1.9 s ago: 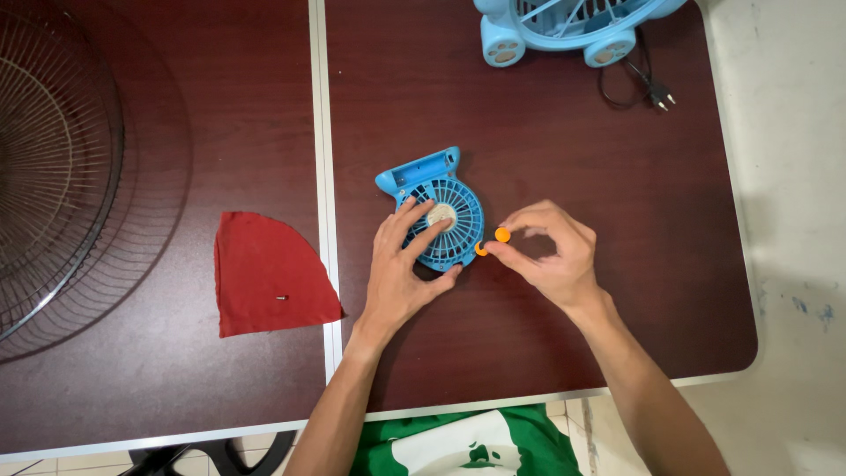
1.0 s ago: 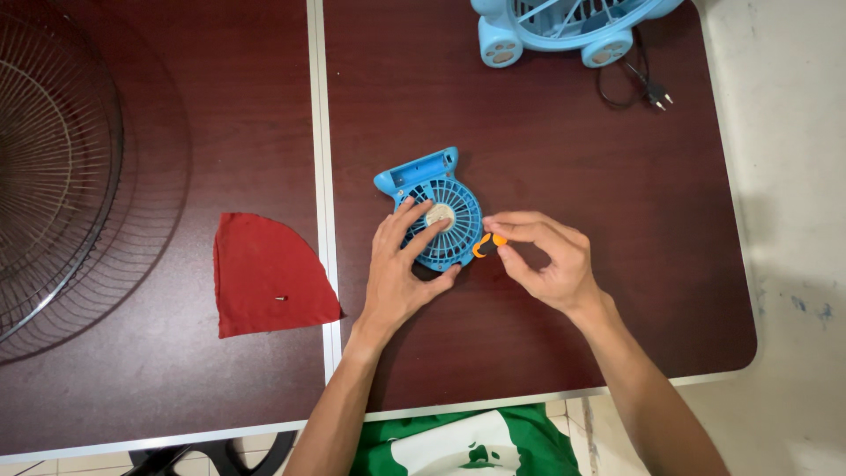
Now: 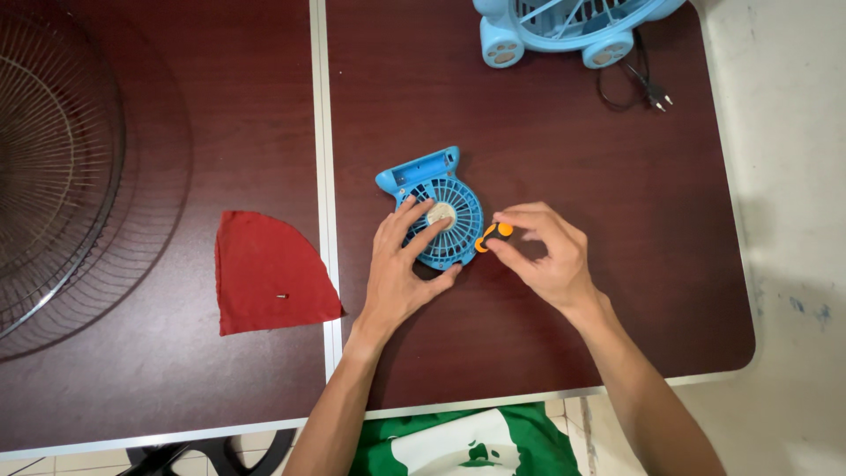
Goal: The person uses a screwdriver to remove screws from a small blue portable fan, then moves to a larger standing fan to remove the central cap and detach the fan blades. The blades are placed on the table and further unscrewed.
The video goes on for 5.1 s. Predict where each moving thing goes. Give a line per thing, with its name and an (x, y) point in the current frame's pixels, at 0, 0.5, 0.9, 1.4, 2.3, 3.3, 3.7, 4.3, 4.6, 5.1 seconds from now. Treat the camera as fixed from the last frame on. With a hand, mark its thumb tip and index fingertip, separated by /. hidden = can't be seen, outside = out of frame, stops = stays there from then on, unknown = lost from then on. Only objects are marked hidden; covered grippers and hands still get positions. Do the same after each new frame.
orange and black screwdriver: (492, 238) (496, 236) (483, 242) (468, 255) (476, 246) stops
right hand: (491, 241)/(503, 215) (503, 238)/(513, 215) (487, 247)/(496, 223) (477, 262)/(473, 241) (478, 253)/(487, 229) (475, 254)/(492, 238) (474, 253)/(482, 230) (478, 252)/(487, 231) (486, 249)/(491, 232) (477, 252)/(491, 230)

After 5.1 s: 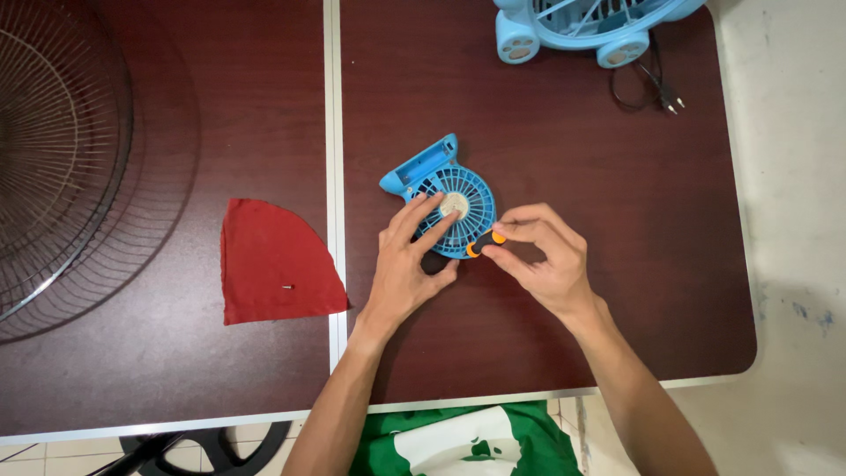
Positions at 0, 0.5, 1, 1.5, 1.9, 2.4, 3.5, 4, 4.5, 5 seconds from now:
small blue portable fan: (446, 197) (443, 198) (445, 199) (446, 199) (447, 199) (448, 201) (464, 193) (521, 212) (626, 206) (718, 144)
orange and black screwdriver: (485, 243) (482, 246) (479, 249) (481, 248) (485, 245) (484, 250) (562, 242) (578, 235) (680, 221) (758, 162)
left hand: (455, 267)/(457, 215) (454, 266)/(456, 214) (454, 269)/(456, 215) (453, 267)/(457, 215) (454, 269)/(457, 215) (455, 267)/(459, 215) (461, 248)/(470, 212) (493, 207)/(494, 178) (587, 200)/(582, 165) (675, 144)/(662, 116)
right hand: (485, 249)/(501, 228) (482, 254)/(501, 231) (490, 255)/(491, 234) (489, 255)/(496, 234) (485, 256)/(494, 228) (480, 257)/(497, 236) (531, 242)/(544, 213) (543, 227)/(558, 201) (648, 204)/(664, 192) (725, 146)/(748, 138)

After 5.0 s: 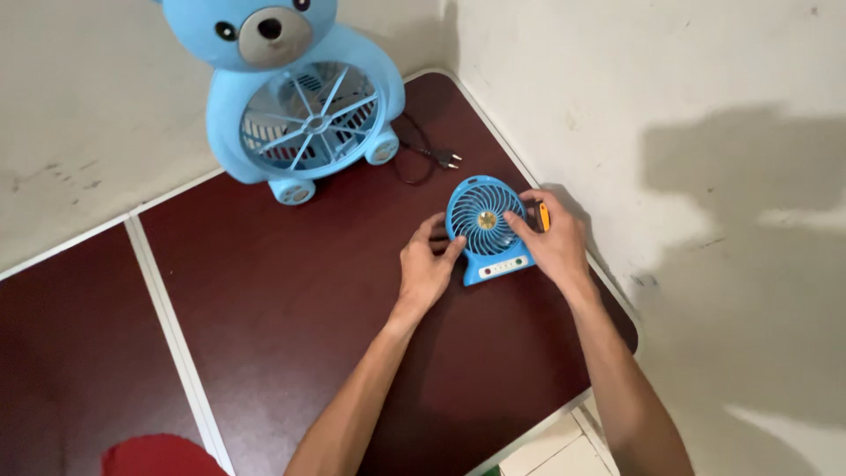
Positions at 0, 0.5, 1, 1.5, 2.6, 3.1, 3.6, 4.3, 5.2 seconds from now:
small blue portable fan: (488, 230) (499, 198) (498, 196) (499, 186) (485, 220) (485, 220) (485, 220) (485, 220) hidden
orange and black screwdriver: (542, 217) (533, 191) (543, 190) (541, 188) (490, 200) (361, 281) (316, 334) (276, 361) (295, 342)
left hand: (462, 237)/(444, 214) (474, 204)/(455, 187) (478, 204)/(461, 188) (486, 210)/(457, 180) (450, 230)/(429, 204) (308, 368)/(296, 346) (280, 419)/(274, 405) (246, 441)/(229, 429) outside
right hand: (506, 217)/(524, 199) (512, 182)/(524, 167) (517, 182)/(528, 167) (514, 180)/(530, 159) (470, 194)/(470, 175) (328, 318)/(308, 309) (263, 361)/(256, 349) (227, 395)/(233, 372) outside

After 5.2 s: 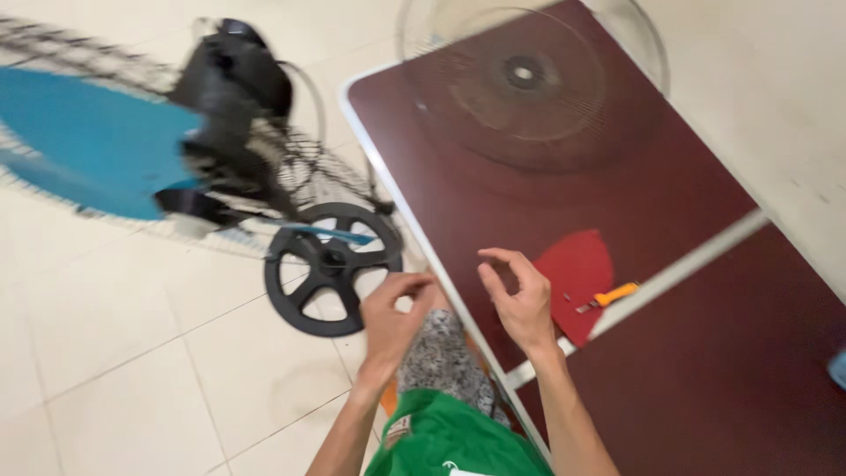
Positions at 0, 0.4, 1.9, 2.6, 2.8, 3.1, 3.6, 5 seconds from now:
black standing fan: (231, 126) (216, 163) (136, 229) (87, 278) (78, 274) (48, 280) stops
teal fan blades with black hub: (192, 201) (192, 201) (192, 201) (192, 201) (192, 201) (192, 201) (192, 201) (193, 295)
white fan blade cap: (189, 226) (189, 226) (189, 226) (189, 226) (189, 226) (189, 226) (231, 311) (224, 309)
left hand: (428, 290)/(427, 278) (197, 298)/(191, 298) (47, 393)/(45, 388) (70, 463)/(66, 459) (78, 453)/(64, 448) (97, 443)/outside (145, 362)/(71, 362) (137, 349)/(128, 349)
right hand: (483, 269)/(485, 252) (384, 273)/(392, 253) (373, 205)/(367, 192) (337, 176)/(330, 162) (339, 184)/(354, 150) (295, 271)/(302, 258) (207, 329)/(226, 319) (181, 337)/(210, 323)

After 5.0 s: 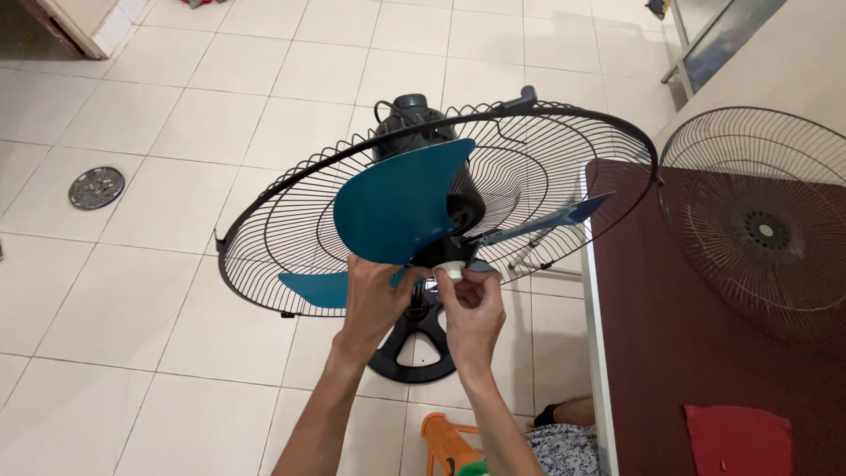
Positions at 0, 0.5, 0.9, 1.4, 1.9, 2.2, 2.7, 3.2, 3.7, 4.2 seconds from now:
right hand: (440, 275)/(457, 276) (438, 278)/(458, 282) (458, 269)/(444, 289) (436, 286)/(462, 281) (439, 285)/(465, 282) (456, 277)/(471, 271) (447, 279)/(472, 274) (435, 289)/(469, 276) (431, 292)/(468, 274) (448, 273)/(472, 268)

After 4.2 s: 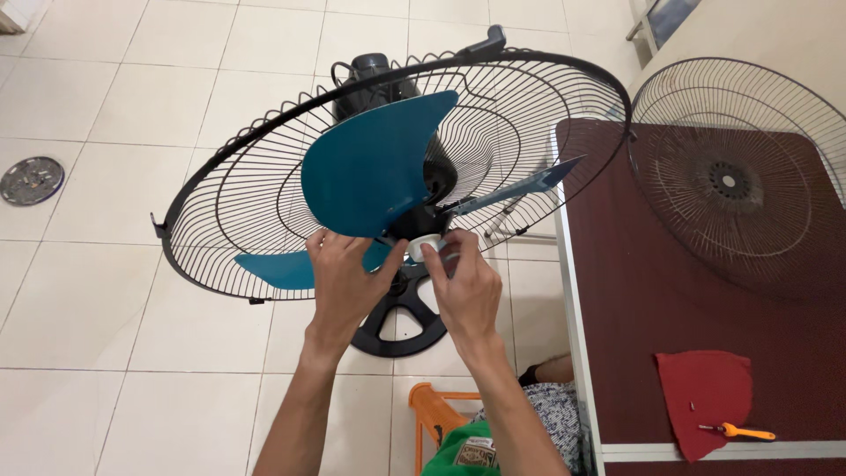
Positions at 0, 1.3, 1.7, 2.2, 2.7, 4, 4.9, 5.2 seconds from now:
left hand: (405, 245)/(388, 235) (406, 244)/(388, 232) (405, 243)/(387, 230) (404, 245)/(387, 230) (395, 252)/(362, 244) (400, 257)/(397, 243) (402, 257)/(401, 247) (405, 260)/(404, 251)
right hand: (424, 246)/(449, 239) (420, 252)/(452, 239) (413, 256)/(440, 249) (415, 266)/(432, 240) (420, 250)/(432, 255) (416, 257)/(429, 252) (411, 263)/(431, 241) (414, 269)/(436, 245)

